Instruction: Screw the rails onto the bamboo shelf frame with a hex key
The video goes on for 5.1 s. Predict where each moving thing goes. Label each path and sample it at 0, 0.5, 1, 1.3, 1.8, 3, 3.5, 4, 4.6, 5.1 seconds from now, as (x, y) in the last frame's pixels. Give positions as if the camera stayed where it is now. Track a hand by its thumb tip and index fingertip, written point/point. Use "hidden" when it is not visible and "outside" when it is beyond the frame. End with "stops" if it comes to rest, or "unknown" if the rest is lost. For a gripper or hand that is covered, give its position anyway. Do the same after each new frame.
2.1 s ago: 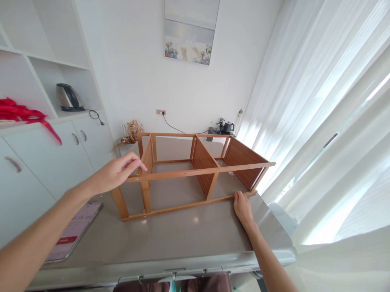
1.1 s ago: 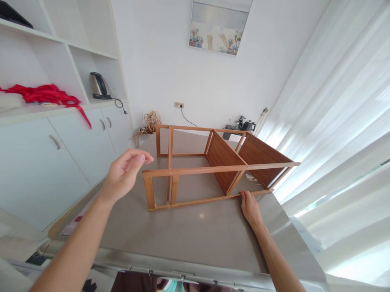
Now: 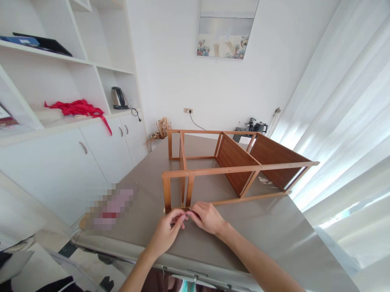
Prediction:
left hand: (185, 216)/(187, 218) (190, 217)/(191, 220) (173, 216)/(163, 205) (180, 210)/(179, 204) (183, 211)/(183, 210) (183, 176)/(188, 176) stops
right hand: (190, 213)/(194, 218) (192, 218)/(193, 222) (194, 215)/(195, 220) (195, 211)/(198, 215) (199, 205)/(197, 207) unknown

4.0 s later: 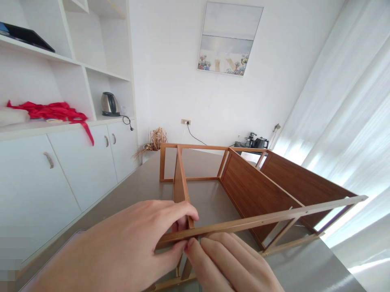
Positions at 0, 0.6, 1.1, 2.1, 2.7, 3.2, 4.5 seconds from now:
small metal hex key: hidden (213, 274) (229, 280) hidden outside outside outside
small brass-colored screw: hidden hidden hidden (197, 291) (181, 284) (180, 286) hidden
right hand: (209, 247)/(191, 252) (200, 242)/(206, 261) (214, 251)/(214, 261) outside outside outside outside

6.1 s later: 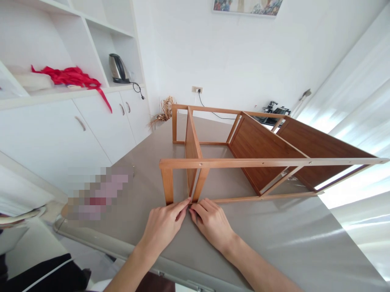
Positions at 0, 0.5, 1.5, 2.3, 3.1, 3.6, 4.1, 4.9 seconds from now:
right hand: (194, 208)/(192, 212) (193, 208)/(191, 212) (202, 214)/(194, 212) (200, 213)/(198, 216) (203, 215)/(198, 218) (201, 215)/(198, 219) (199, 215)/(197, 219) (198, 216)/(197, 220)

